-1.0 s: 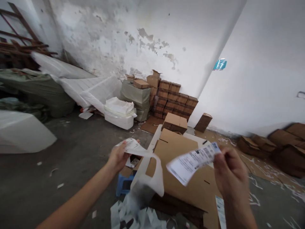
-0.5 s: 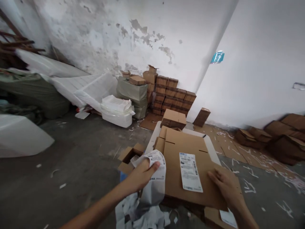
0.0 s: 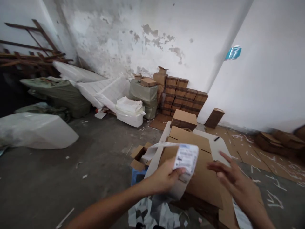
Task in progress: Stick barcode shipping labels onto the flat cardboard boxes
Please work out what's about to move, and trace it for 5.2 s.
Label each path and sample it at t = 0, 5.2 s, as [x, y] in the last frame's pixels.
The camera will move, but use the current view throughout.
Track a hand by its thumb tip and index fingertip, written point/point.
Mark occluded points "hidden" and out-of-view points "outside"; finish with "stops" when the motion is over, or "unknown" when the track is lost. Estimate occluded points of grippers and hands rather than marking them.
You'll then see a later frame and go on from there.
strip of shipping labels: [181, 169] [172, 165]
left hand: [188, 169]/[196, 163] [176, 158]/[179, 150]
right hand: [221, 174]/[217, 165] [255, 180]/[255, 181]

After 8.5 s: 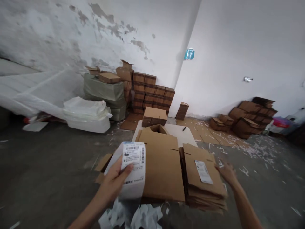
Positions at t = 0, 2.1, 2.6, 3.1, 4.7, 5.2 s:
strip of shipping labels: [132, 170] [125, 189] [120, 188] [124, 180] [125, 183] [132, 184]
flat cardboard box: hidden [151, 170] [151, 170] [195, 161] hidden hidden
white barcode label: hidden [124, 172] [152, 171] [197, 162] hidden hidden
flat cardboard box: hidden hidden hidden [152, 171] hidden [193, 179]
left hand: [137, 163]/[136, 154] [123, 167]/[133, 165] [123, 168]/[123, 174] [122, 161]/[127, 162] [131, 168]/[132, 166] [136, 173]/[143, 172]

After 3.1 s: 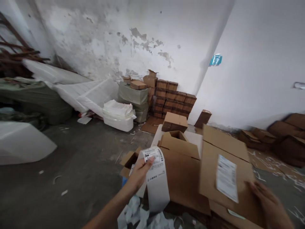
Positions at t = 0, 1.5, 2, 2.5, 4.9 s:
strip of shipping labels: [156, 175] [155, 178] [163, 181] [141, 173] [155, 174]
flat cardboard box: [181, 173] hidden [229, 194] [229, 194] hidden
white barcode label: hidden hidden [164, 165] [186, 164] hidden
left hand: [155, 157]/[157, 159] [160, 166]/[160, 164] [167, 172]/[172, 172] [136, 157]/[139, 157] [159, 163]/[160, 156]

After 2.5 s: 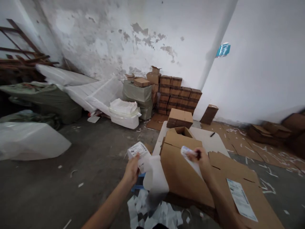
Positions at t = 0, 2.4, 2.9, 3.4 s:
strip of shipping labels: [148, 169] [161, 170] [160, 172] [155, 178]
white barcode label: hidden [161, 161] [161, 166] [181, 172]
left hand: [142, 154]/[145, 153] [164, 160]/[166, 152] [161, 162]/[169, 165] [157, 166]/[161, 169]

